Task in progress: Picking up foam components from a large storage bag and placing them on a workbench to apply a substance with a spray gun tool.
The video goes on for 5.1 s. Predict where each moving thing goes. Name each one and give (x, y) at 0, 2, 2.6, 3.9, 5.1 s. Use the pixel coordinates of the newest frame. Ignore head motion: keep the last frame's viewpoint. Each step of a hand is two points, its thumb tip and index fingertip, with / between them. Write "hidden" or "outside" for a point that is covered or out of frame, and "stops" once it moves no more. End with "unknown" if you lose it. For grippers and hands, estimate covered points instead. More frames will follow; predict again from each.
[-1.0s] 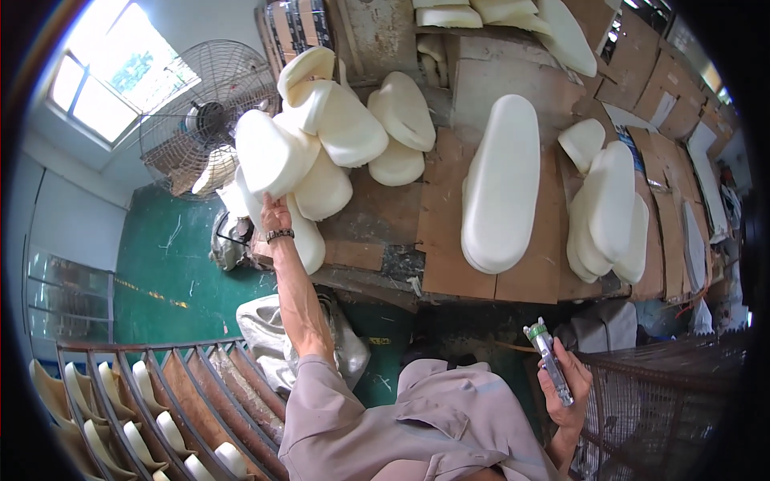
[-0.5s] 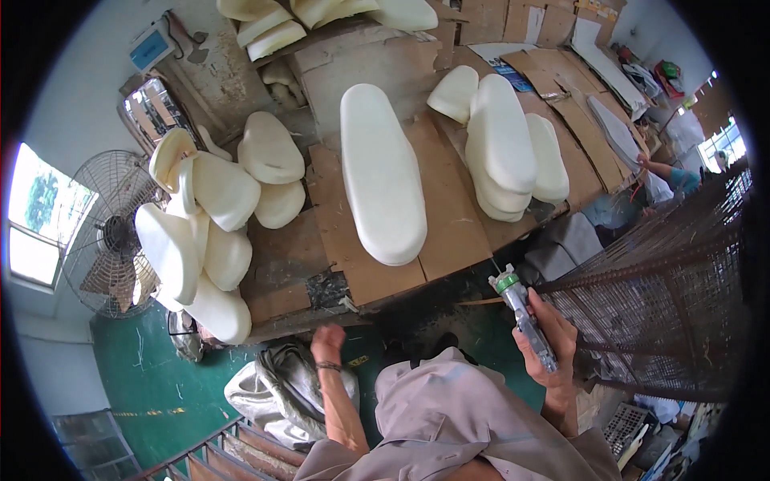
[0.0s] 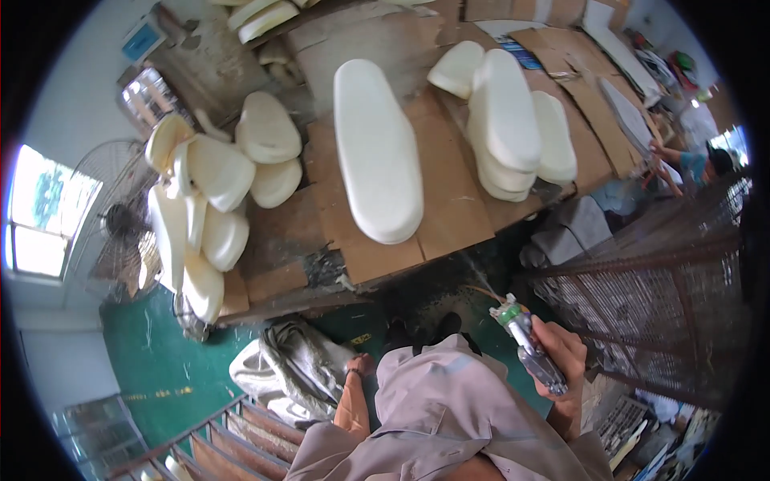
metal spray gun with green collar: (528, 344) (551, 346) (600, 337) (528, 333) (572, 386)
long white foam seat pad: (378, 149) (455, 102) (574, 124) (572, 136) (572, 136)
left hand: (365, 348)/(368, 351) (442, 189)/(428, 159) (566, 156)/(560, 148) (373, 323)/(376, 318) (381, 271)/(375, 265)
right hand: (529, 354)/(535, 318) (541, 360)/(565, 327) (590, 346)/(610, 318) (527, 341)/(537, 310) (573, 392)/(579, 362)

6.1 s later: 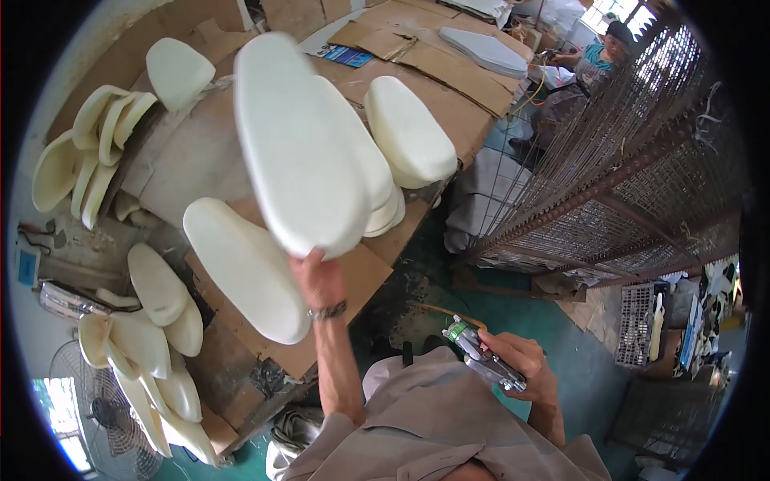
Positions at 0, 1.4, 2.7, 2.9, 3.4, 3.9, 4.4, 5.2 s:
metal spray gun with green collar: (484, 352) (414, 389) (471, 414) (482, 402) (498, 398) (487, 379) (465, 351) (458, 376)
long white foam seat pad: (298, 147) (395, 118) stops
long white foam seat pad: (245, 271) (245, 271) (245, 271) (245, 271) (245, 271) (241, 264) (311, 118) (336, 121)
left hand: (323, 248)/(301, 221) (352, 390)/(351, 385) (354, 401)/(355, 397) (352, 387)/(349, 383) (293, 332)/(285, 328) (272, 320)/(262, 309) (324, 184)/(310, 165) (362, 419)/(363, 417)
right hand: (489, 371)/(485, 329) (426, 401)/(403, 374) (479, 413)/(459, 401) (489, 403)/(473, 385) (501, 402)/(491, 379) (488, 384)/(484, 357) (465, 366)/(463, 328) (463, 377)/(444, 355)

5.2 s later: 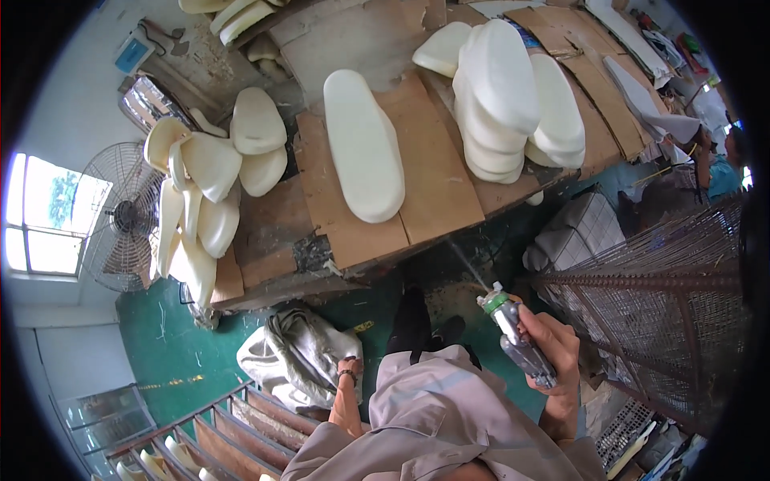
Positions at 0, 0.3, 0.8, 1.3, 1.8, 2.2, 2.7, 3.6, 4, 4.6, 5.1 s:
metal spray gun with green collar: (517, 334) (530, 346) (522, 362) (533, 368) (544, 346) (523, 311) (511, 292) (575, 286) (565, 273) (519, 261) (476, 288)
long white foam seat pad: (363, 146) (363, 146) (363, 146) (363, 146) (363, 147) (368, 137) (395, 84) (562, 103) (564, 106) (571, 108) (571, 108)
left hand: (359, 355)/(361, 354) (379, 358)/(378, 353) (378, 323)/(377, 320) (378, 299)/(376, 294) (371, 222)/(367, 216) (367, 201)/(359, 195) (371, 163)/(364, 142) (566, 149)/(552, 140) (572, 146)/(559, 140) (466, 228)/(465, 225) (364, 314)/(366, 312)
right hand: (516, 342)/(523, 302) (525, 353)/(533, 320) (526, 363)/(529, 333) (536, 374)/(538, 342) (539, 357)/(552, 318) (516, 327)/(529, 281) (512, 338)/(521, 266) (567, 310)/(585, 262) (564, 304)/(575, 247) (517, 291)/(525, 229) (474, 303)/(481, 253)

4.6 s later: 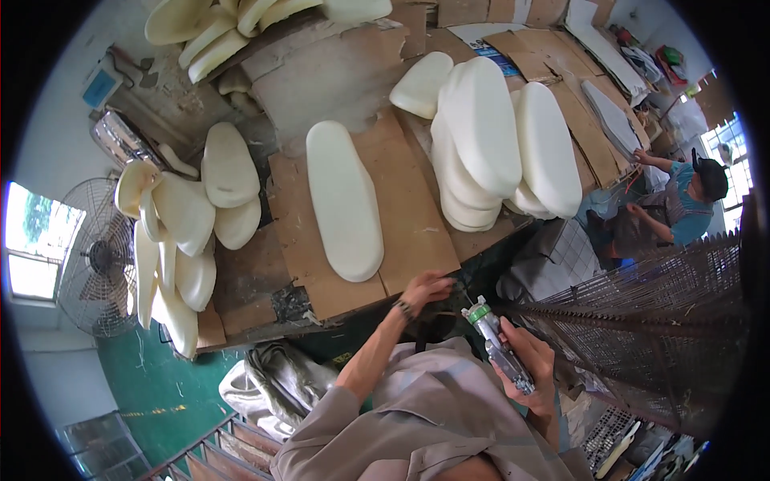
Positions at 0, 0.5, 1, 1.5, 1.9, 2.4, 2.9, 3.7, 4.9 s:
metal spray gun with green collar: (498, 346) (458, 374) (484, 416) (496, 442) (498, 444) (508, 414) (470, 365) (425, 305) (392, 197)
long white foam seat pad: (344, 201) (344, 201) (344, 201) (344, 201) (344, 201) (347, 201) (337, 201) (216, 163) (222, 160)
left hand: (445, 280)/(444, 274) (346, 352)/(347, 350) (351, 366)/(351, 365) (365, 388)/(364, 386) (361, 351)/(358, 346) (349, 274)/(341, 267) (341, 258)/(330, 245) (224, 216)/(221, 209) (324, 359)/(326, 358)
right hand: (495, 372)/(506, 317) (456, 385)/(464, 345) (482, 420)/(491, 395) (498, 442)/(506, 423) (502, 452)/(505, 425) (504, 422)/(513, 396) (466, 373)/(476, 339) (429, 316)/(420, 281) (393, 227)/(399, 199)

